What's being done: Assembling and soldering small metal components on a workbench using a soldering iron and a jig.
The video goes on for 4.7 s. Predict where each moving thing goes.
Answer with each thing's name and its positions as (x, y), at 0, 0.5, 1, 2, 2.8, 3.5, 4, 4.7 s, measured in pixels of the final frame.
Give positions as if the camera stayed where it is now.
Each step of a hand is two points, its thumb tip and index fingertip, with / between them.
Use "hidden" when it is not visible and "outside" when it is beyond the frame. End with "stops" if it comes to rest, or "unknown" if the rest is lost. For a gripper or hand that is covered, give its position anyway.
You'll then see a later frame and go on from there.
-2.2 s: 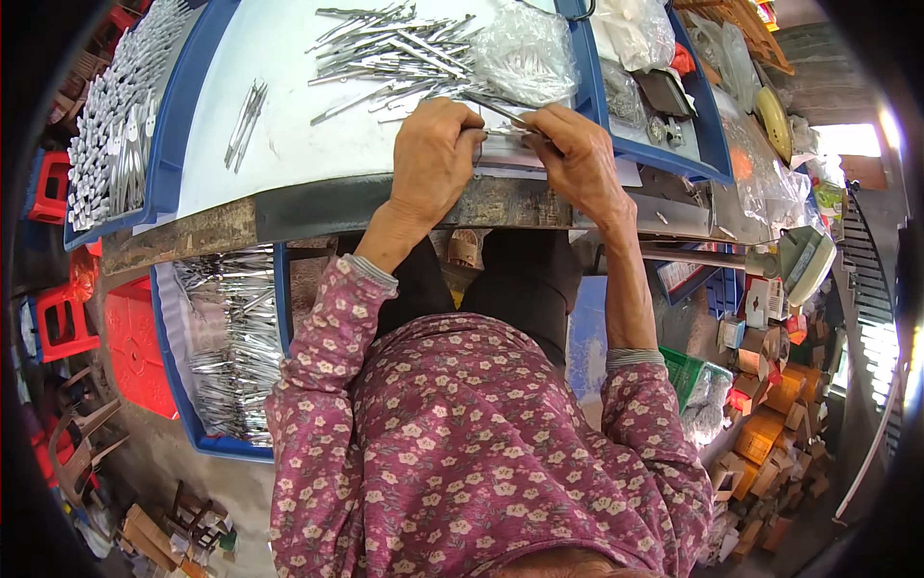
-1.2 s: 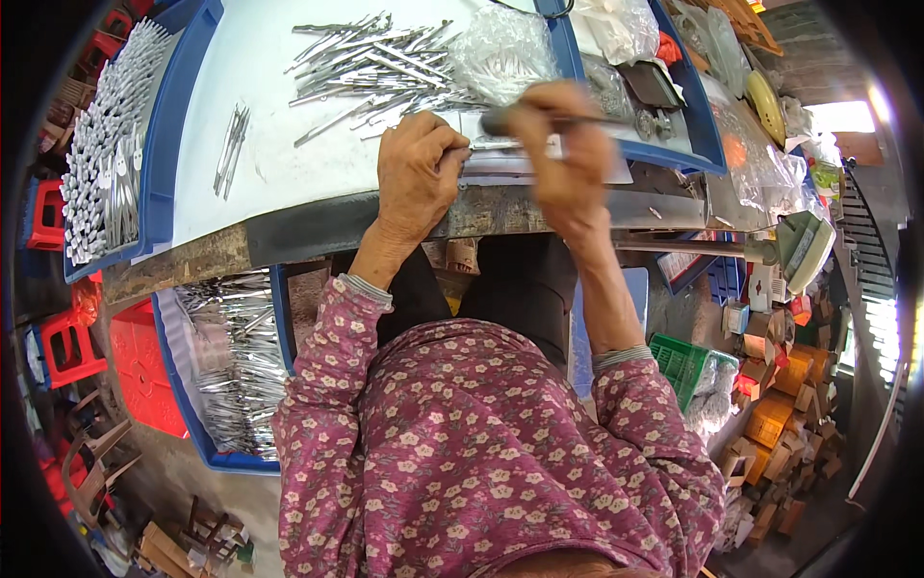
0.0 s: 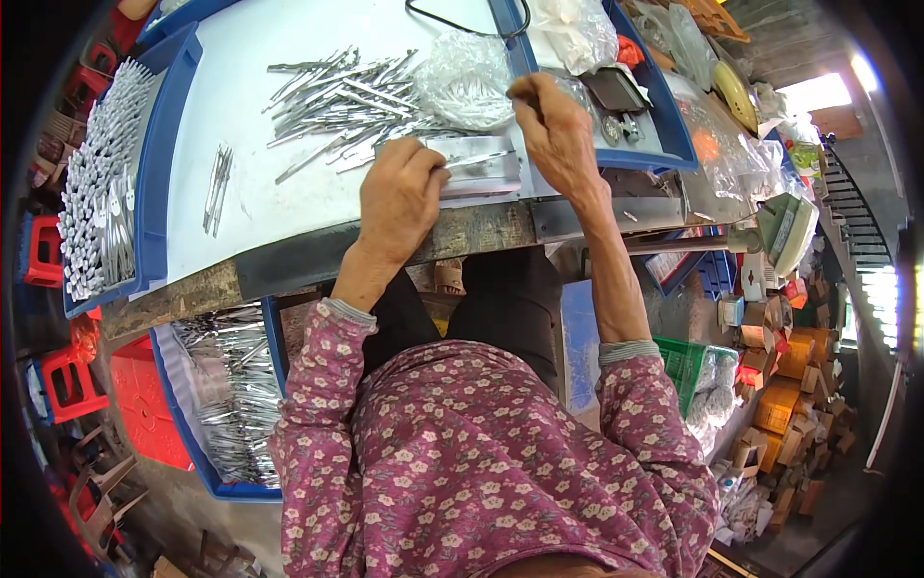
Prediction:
black-handled screwdriver-like tool: (531, 98) (477, 92) (475, 95) (506, 71) (538, 81) (526, 104) (493, 135) (486, 186)
slim silver metal component: (466, 162) (282, 184) (222, 178) hidden hidden hidden hidden hidden
slim silver metal component: (309, 159) (309, 159) (309, 159) (307, 162) (442, 159) (468, 176) (447, 164) (446, 170)
left hand: (439, 173)/(436, 168) (267, 210)/(260, 209) (233, 201)/(227, 197) (295, 181)/(292, 174) (398, 173)/(397, 165) (440, 171)/(438, 165) (442, 169)/(440, 164) (427, 166)/(432, 155)
right hand: (518, 99)/(521, 93) (491, 107)/(493, 98) (488, 102)/(493, 98) (510, 91)/(514, 86) (511, 105)/(500, 78) (491, 126)/(497, 125) (475, 167)/(483, 162) (489, 185)/(479, 172)

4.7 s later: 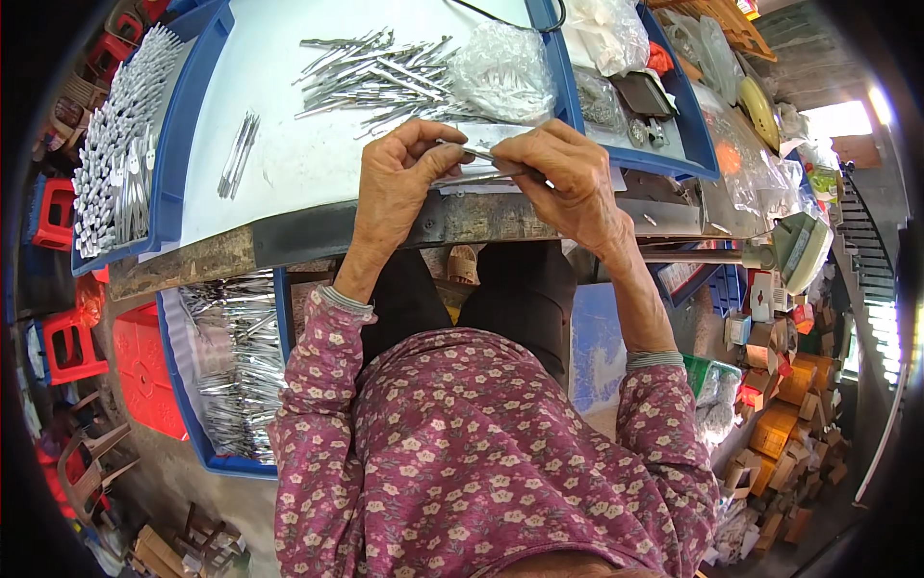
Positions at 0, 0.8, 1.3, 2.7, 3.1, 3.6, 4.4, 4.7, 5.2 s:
black-handled screwdriver-like tool: (514, 172) (500, 154) (516, 104) (591, 124) (593, 101) (516, 77) (515, 83) (519, 84) (533, 69)
slim silver metal component: (476, 152) (468, 152) hidden (481, 152) (478, 143) (288, 146) (243, 146) hidden hidden
right hand: (517, 172)/(508, 157) (516, 151)/(500, 140) (484, 122)/(479, 102) (557, 118)/(559, 123) (565, 95)/(571, 96) (522, 93)/(520, 87) (529, 102)/(529, 98) (526, 98)/(530, 95) (526, 87)/(525, 81)

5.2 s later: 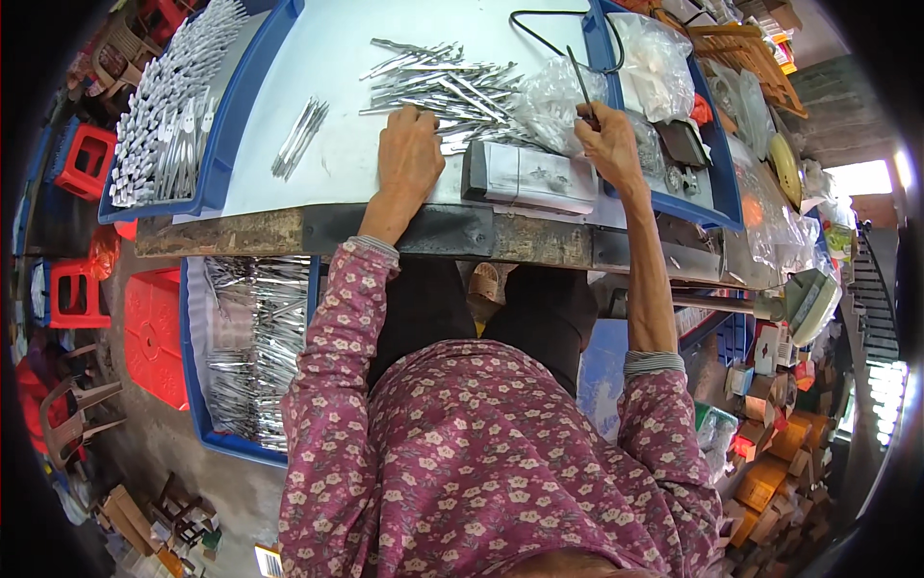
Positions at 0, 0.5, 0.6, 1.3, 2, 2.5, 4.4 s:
black-handled screwdriver-like tool: (589, 107) (588, 107) (593, 106) (628, 117) (615, 144) (608, 161) (603, 183)
slim silver metal component: (396, 111) (391, 113) (392, 113) (396, 113) (447, 142) (522, 175) (532, 176)
left hand: (436, 136)/(434, 126) (430, 134)/(429, 128) (431, 132)/(430, 128) (427, 121)/(426, 118) (442, 130)/(444, 127) (483, 153)/(483, 151) (499, 167)/(498, 163)
right hand: (581, 123)/(580, 117) (577, 121)/(580, 121) (580, 118)/(581, 120) (612, 107)/(609, 109) (586, 137)/(587, 144) (574, 164)/(579, 164) (575, 184)/(572, 180)

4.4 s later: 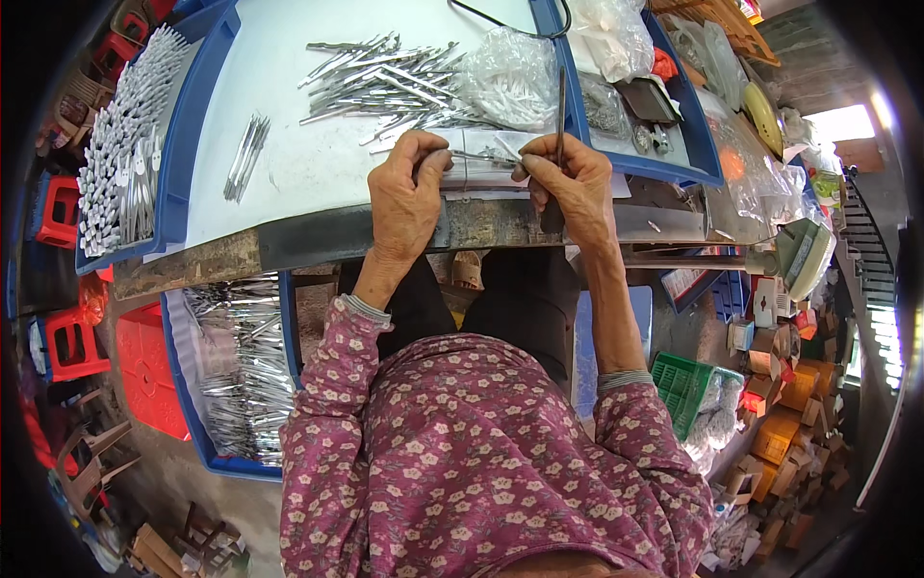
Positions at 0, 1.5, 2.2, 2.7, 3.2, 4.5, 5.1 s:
black-handled screwdriver-like tool: (559, 153) (485, 173) (480, 174) (551, 122) (535, 111) (503, 122) (528, 117)
slim silver metal component: (479, 158) (456, 160) stops
right hand: (528, 159)/(525, 155) (499, 176)/(481, 160) (493, 175)/(477, 161) (513, 128)/(512, 110) (500, 109)/(496, 84) (463, 141)/(480, 129) (492, 130)/(510, 128)

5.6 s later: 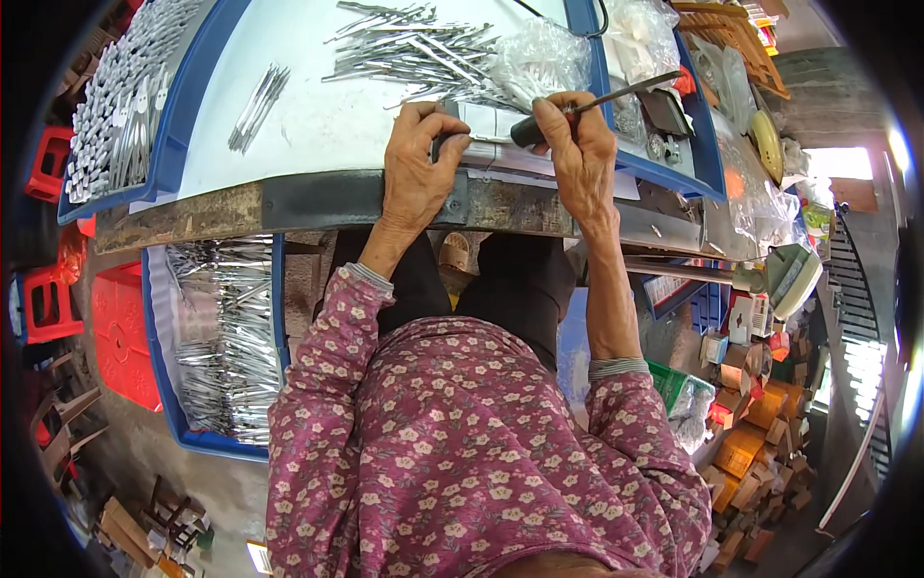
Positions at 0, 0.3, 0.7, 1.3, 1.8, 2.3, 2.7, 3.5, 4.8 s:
black-handled screwdriver-like tool: (583, 108) (547, 112) (564, 95) (572, 133) (580, 267) (547, 275) stops
slim silver metal component: (489, 140) (489, 141) (488, 142) (485, 140) (500, 140) (501, 138) (500, 142) (499, 138) (282, 107)
left hand: (465, 140)/(462, 131) (467, 142)/(462, 133) (462, 141)/(460, 132) (459, 142)/(458, 132) (462, 144)/(460, 133) (461, 144)/(458, 131) (459, 149)/(455, 136) (460, 146)/(459, 135) (262, 130)/(260, 128)
right hand: (541, 104)/(548, 107) (507, 111)/(515, 104) (515, 98)/(530, 91) (532, 131)/(543, 121) (555, 260)/(560, 256) (530, 271)/(533, 274) (534, 267)/(533, 273) stops

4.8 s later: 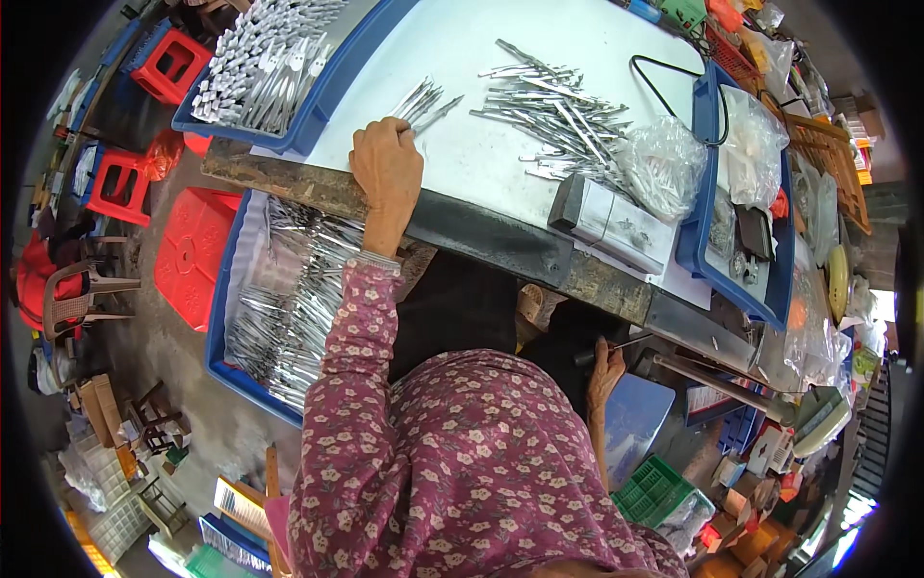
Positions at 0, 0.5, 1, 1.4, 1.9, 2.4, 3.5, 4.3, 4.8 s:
small bunch of silver metal components: (409, 110) (414, 110) (411, 108) (410, 105) (411, 109) (411, 109) (424, 118) (400, 96) (387, 108)
left hand: (407, 133)/(405, 129) (421, 135)/(405, 110) (406, 120)/(402, 94) (401, 117)/(400, 99) (400, 122)/(401, 102) (402, 124)/(406, 104) (415, 127)/(420, 116) (401, 114)/(400, 99) (404, 117)/(403, 104)

